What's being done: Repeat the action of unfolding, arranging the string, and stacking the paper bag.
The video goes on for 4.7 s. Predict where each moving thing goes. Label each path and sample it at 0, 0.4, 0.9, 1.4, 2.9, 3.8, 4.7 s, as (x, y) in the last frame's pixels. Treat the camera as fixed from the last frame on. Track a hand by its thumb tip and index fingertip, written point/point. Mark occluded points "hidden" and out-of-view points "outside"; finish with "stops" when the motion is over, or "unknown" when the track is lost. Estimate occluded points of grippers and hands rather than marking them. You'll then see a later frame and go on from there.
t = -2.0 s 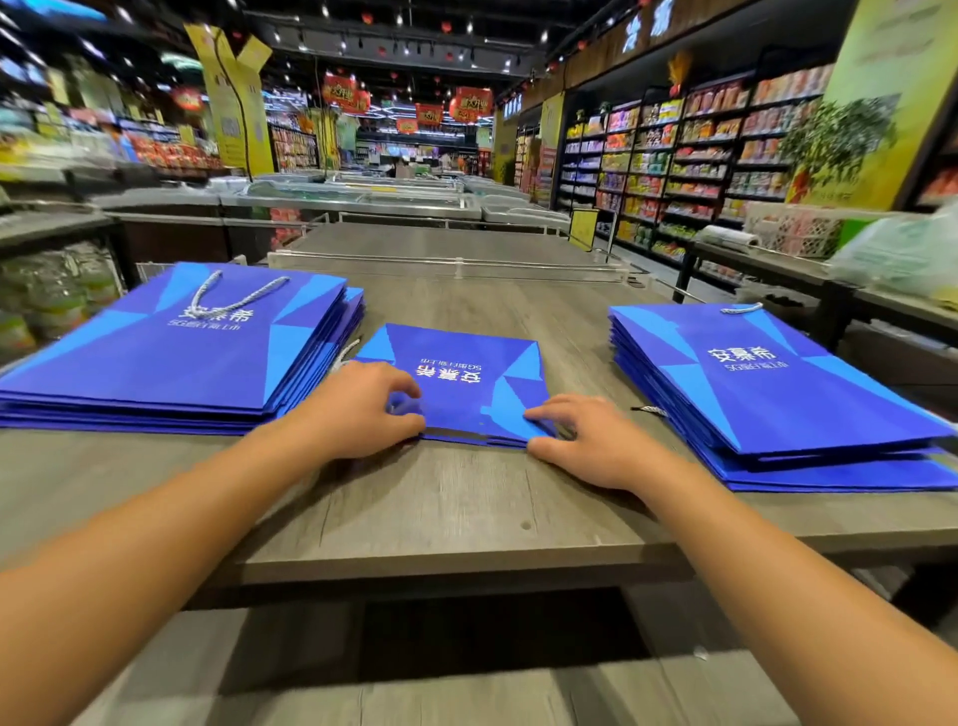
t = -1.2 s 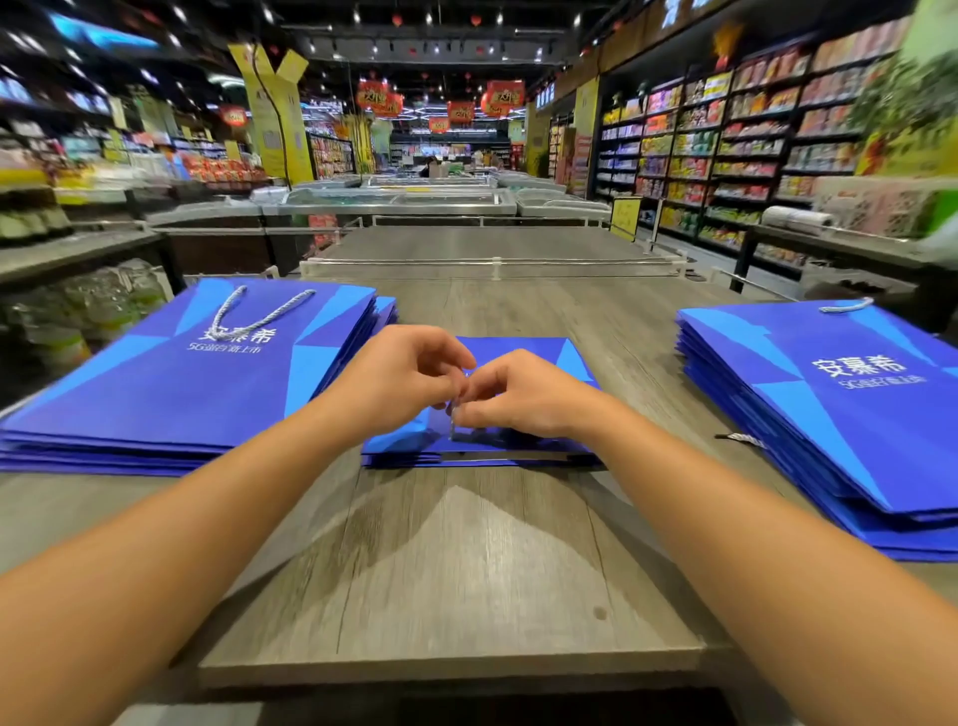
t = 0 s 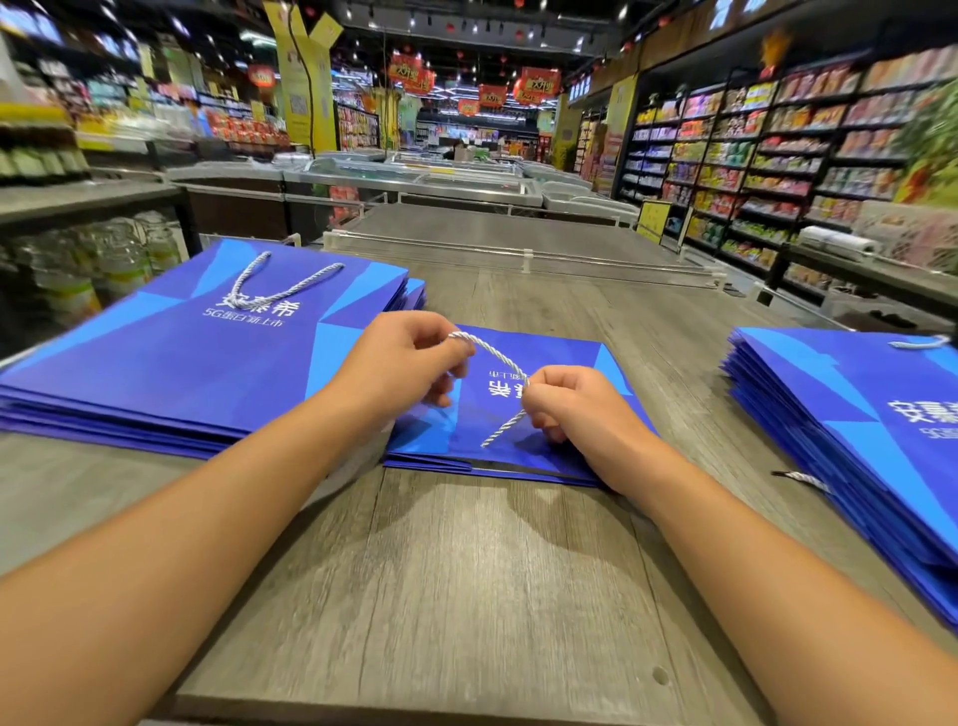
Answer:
blue paper bag with rope handles: (509, 401) (503, 399) (507, 402) (519, 396) (508, 373) (511, 375) (524, 409)
left hand: (462, 348)/(461, 364) (469, 366)/(476, 355) (435, 340)/(452, 332) (537, 470)/(538, 445) (496, 381)/(491, 393) (536, 398)/(524, 410) (506, 430)/(456, 400)
right hand: (518, 402)/(534, 412) (543, 365)/(529, 350) (519, 379)/(517, 408) (549, 373)/(546, 375) (540, 399)/(537, 411) (548, 370)/(569, 407) (538, 433)/(556, 459)

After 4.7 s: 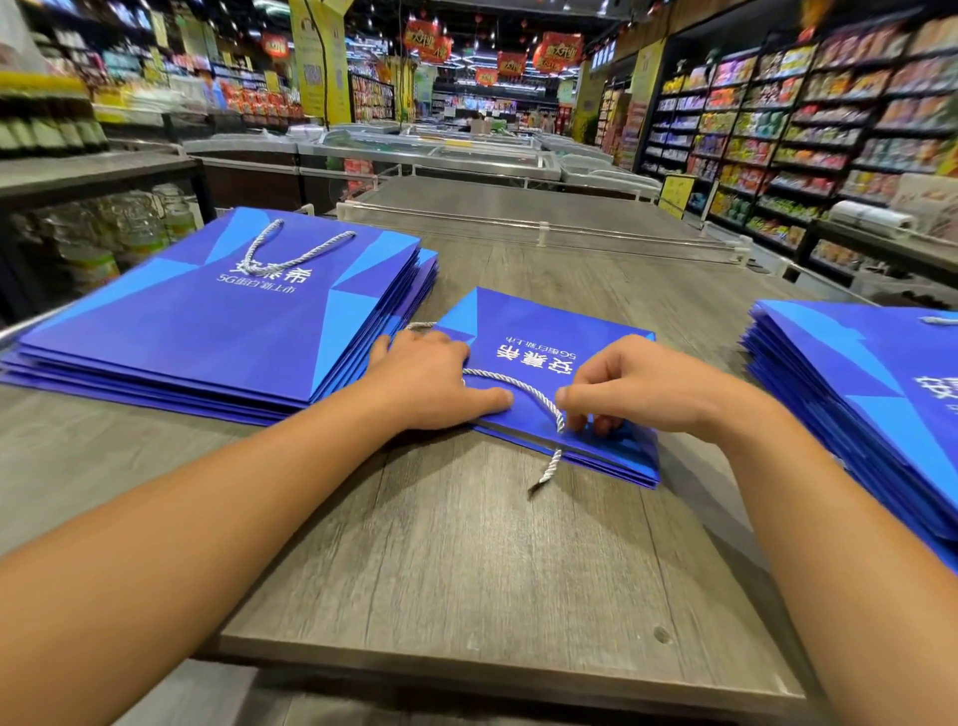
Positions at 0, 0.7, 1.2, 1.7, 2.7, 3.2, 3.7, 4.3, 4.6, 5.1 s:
blue paper bag with rope handles: (536, 377) (586, 410) (590, 401) (576, 392) (567, 319) (562, 275) (618, 264) (612, 227) (501, 234) (511, 316)
left hand: (517, 398)/(467, 369) (537, 438)/(511, 352) (534, 439)/(512, 363) (534, 426)/(499, 369) (487, 303)/(465, 305) (434, 245)/(423, 229) (497, 322)/(504, 300) (564, 409)/(588, 318) (466, 226)/(465, 214) (447, 328)/(442, 303)
right hand: (549, 400)/(567, 427) (587, 323)/(596, 315) (612, 354)/(608, 341) (600, 339)/(596, 329) (663, 324)/(656, 301) (671, 301)/(657, 285) (690, 252)/(776, 200) (611, 293)/(624, 218) (618, 303)/(582, 249) (583, 382)/(543, 356)

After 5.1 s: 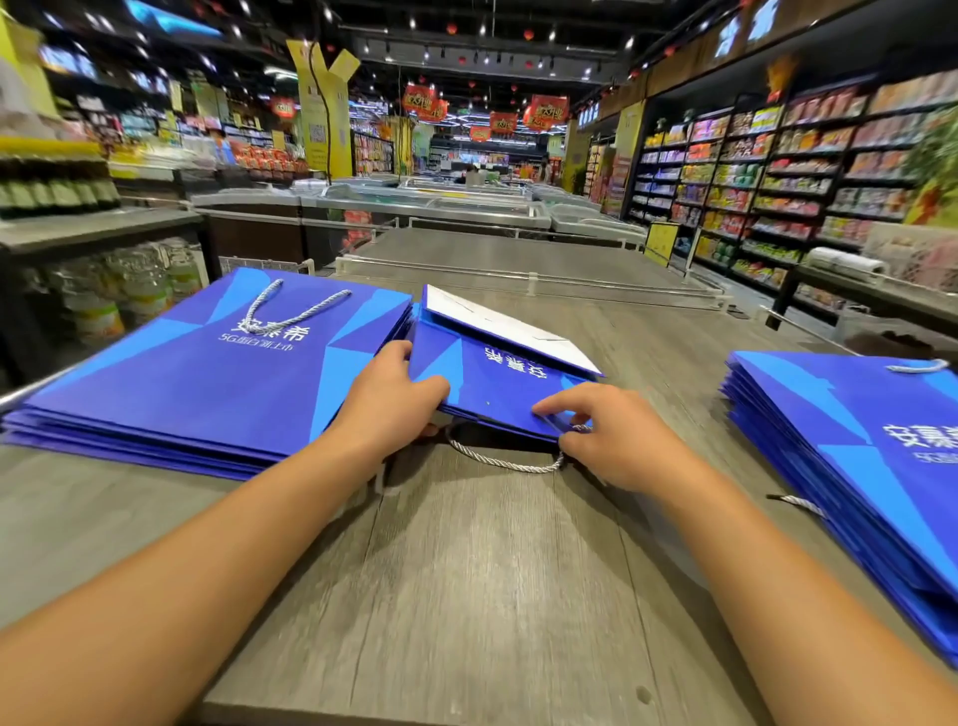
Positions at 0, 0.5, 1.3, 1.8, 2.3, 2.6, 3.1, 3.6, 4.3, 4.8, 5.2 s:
blue paper bag with rope handles: (498, 371) (509, 387) (503, 393) (505, 395) (498, 394) (505, 393) (517, 395) (530, 405) stops
left hand: (437, 384)/(433, 358) (467, 433)/(457, 398) (483, 425)/(476, 402) (482, 427)/(473, 404) (479, 425)/(472, 404) (478, 426)/(471, 405) (483, 433)/(480, 421) (504, 447)/(501, 443) (505, 441)/(501, 446) (495, 408)/(485, 428) (481, 420)/(511, 431)
right hand: (568, 433)/(530, 408) (597, 424)/(580, 413) (583, 401)/(573, 401) (580, 366)/(571, 349) (546, 425)/(543, 414) (578, 517)/(583, 506) (569, 394)/(564, 385) (536, 429)/(530, 424) (526, 420)/(521, 422) (535, 441)/(514, 427) (536, 416)/(516, 416)

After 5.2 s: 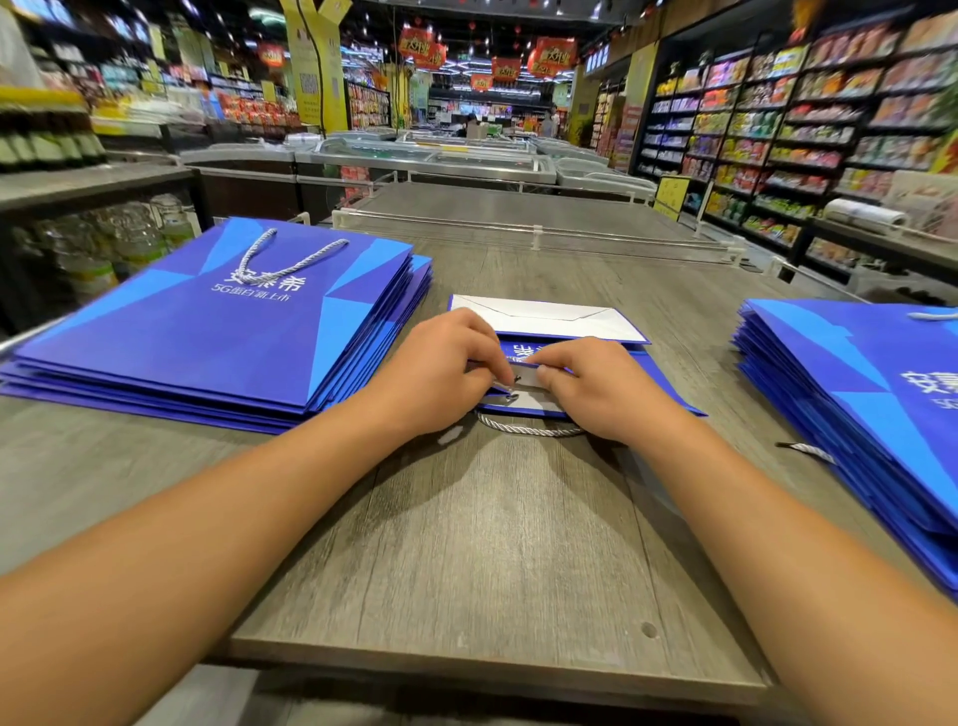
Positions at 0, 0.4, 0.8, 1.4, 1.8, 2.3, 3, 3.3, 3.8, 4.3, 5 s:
blue paper bag with rope handles: (542, 353) (547, 359) (551, 357) (560, 359) (551, 372) (552, 376) (604, 441) (601, 431) (598, 427) (549, 387) (546, 334)
left hand: (484, 369)/(515, 379) (498, 366)/(484, 376) (492, 370)/(486, 378) (495, 349)/(478, 376) (513, 408)/(495, 372) (528, 405)/(487, 374) (546, 436)/(513, 398) (540, 432)/(502, 390) (534, 434)/(506, 381) (517, 396)/(473, 381) (459, 304)/(446, 286)
right hand: (541, 366)/(520, 367) (527, 354)/(507, 355) (522, 351)/(515, 344) (521, 375)/(519, 374) (534, 364)/(539, 360) (526, 410)/(546, 412) (536, 384)/(539, 388) (579, 302)/(579, 316) (581, 352)/(587, 361) (598, 335)/(599, 347) (648, 340)/(647, 328)

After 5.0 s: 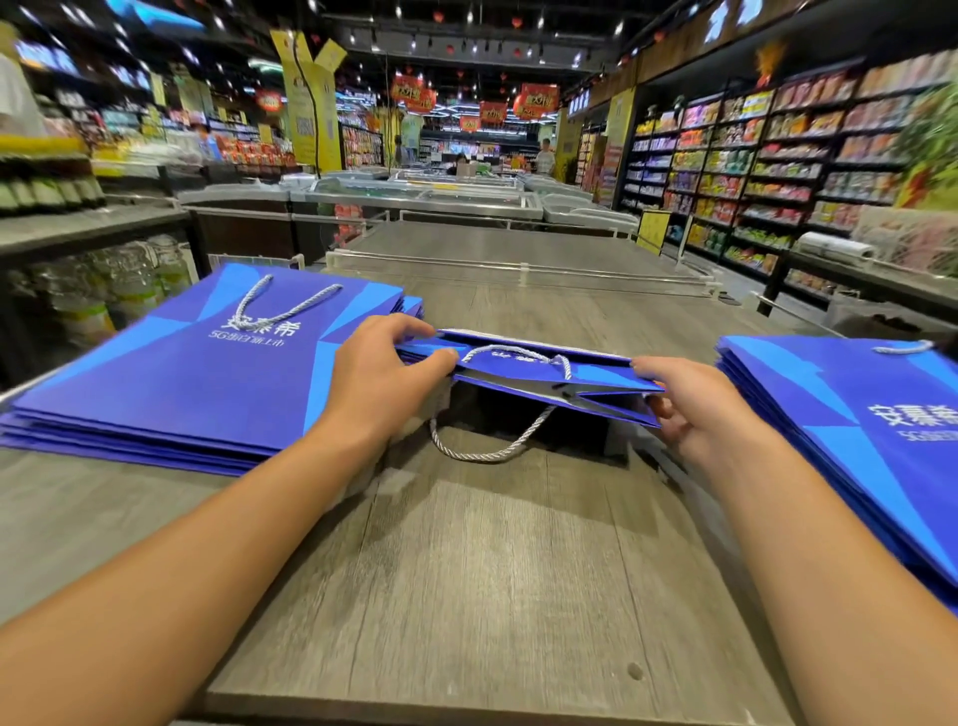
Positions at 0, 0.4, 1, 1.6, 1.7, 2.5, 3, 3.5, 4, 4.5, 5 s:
blue paper bag with rope handles: (531, 374) (527, 361) (530, 345) (531, 334) (527, 337) (531, 325) (525, 409) (523, 432) (523, 431) (524, 430) (527, 419)
left hand: (447, 347)/(435, 330) (427, 325)/(416, 335) (426, 311)/(417, 313) (409, 299)/(404, 339) (402, 296)/(397, 336) (425, 323)/(421, 294) (465, 422)/(443, 362) (482, 447)/(473, 409) (514, 446)/(492, 396) (492, 442)/(453, 387) (491, 442)/(451, 383)
right hand: (629, 378)/(628, 366) (620, 353)/(613, 347) (648, 308)/(630, 345) (650, 308)/(624, 343) (602, 355)/(598, 349) (638, 310)/(624, 339) (577, 413)/(611, 391) (535, 419)/(533, 385) (533, 421)/(566, 406) (568, 415)/(612, 395) (618, 398)/(630, 365)

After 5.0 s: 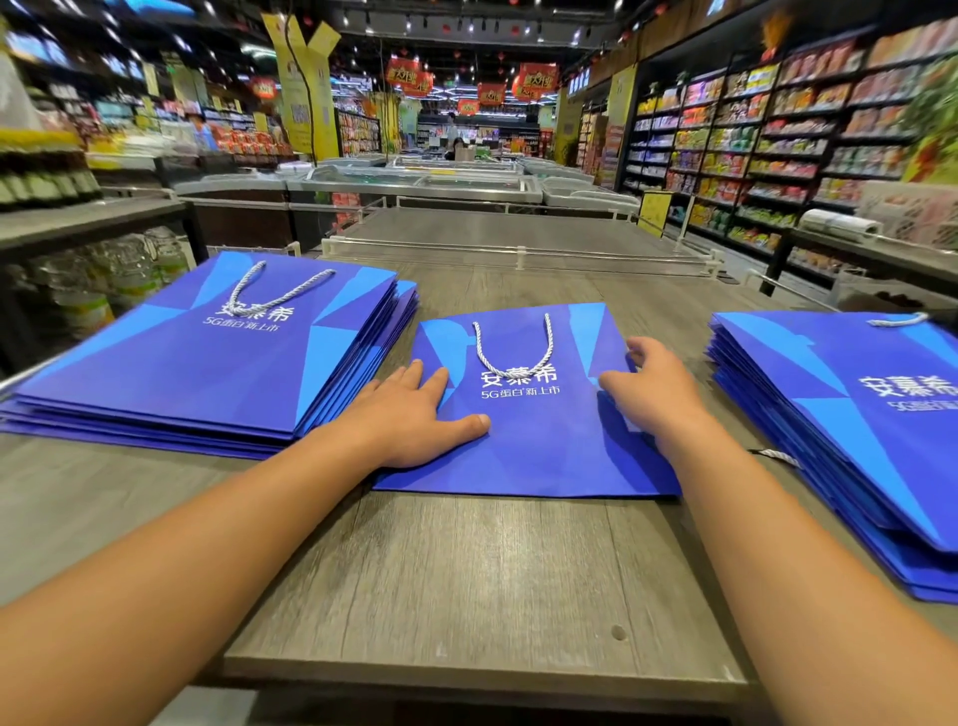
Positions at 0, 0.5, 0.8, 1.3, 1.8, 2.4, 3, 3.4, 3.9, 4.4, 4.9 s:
blue paper bag with rope handles: (524, 401) (538, 349) (537, 343) (530, 316) (375, 303) (296, 332) (285, 336) (255, 323) stops
blue paper bag with rope handles: (894, 401) (894, 401) (894, 401) (894, 401) (894, 401) (894, 401) (894, 401) (894, 401) (944, 426) (830, 355) (643, 250)
left hand: (484, 421)/(445, 365) (463, 364)/(402, 304) (433, 356)/(419, 329) (423, 330)/(395, 286) (241, 298)/(218, 265) (151, 338)/(131, 314) (196, 344)/(183, 317) (486, 378)/(463, 331) (775, 426)/(723, 391) (690, 377)/(685, 349) (578, 377)/(578, 352)
right hand: (610, 376)/(623, 343) (650, 341)/(669, 295) (639, 343)/(666, 301) (601, 343)/(619, 335) (408, 303)/(456, 291) (298, 343)/(358, 317) (311, 345)/(357, 324) (562, 369)/(591, 333) (886, 472)/(896, 435) (836, 472)/(883, 408) (706, 438)/(732, 394)

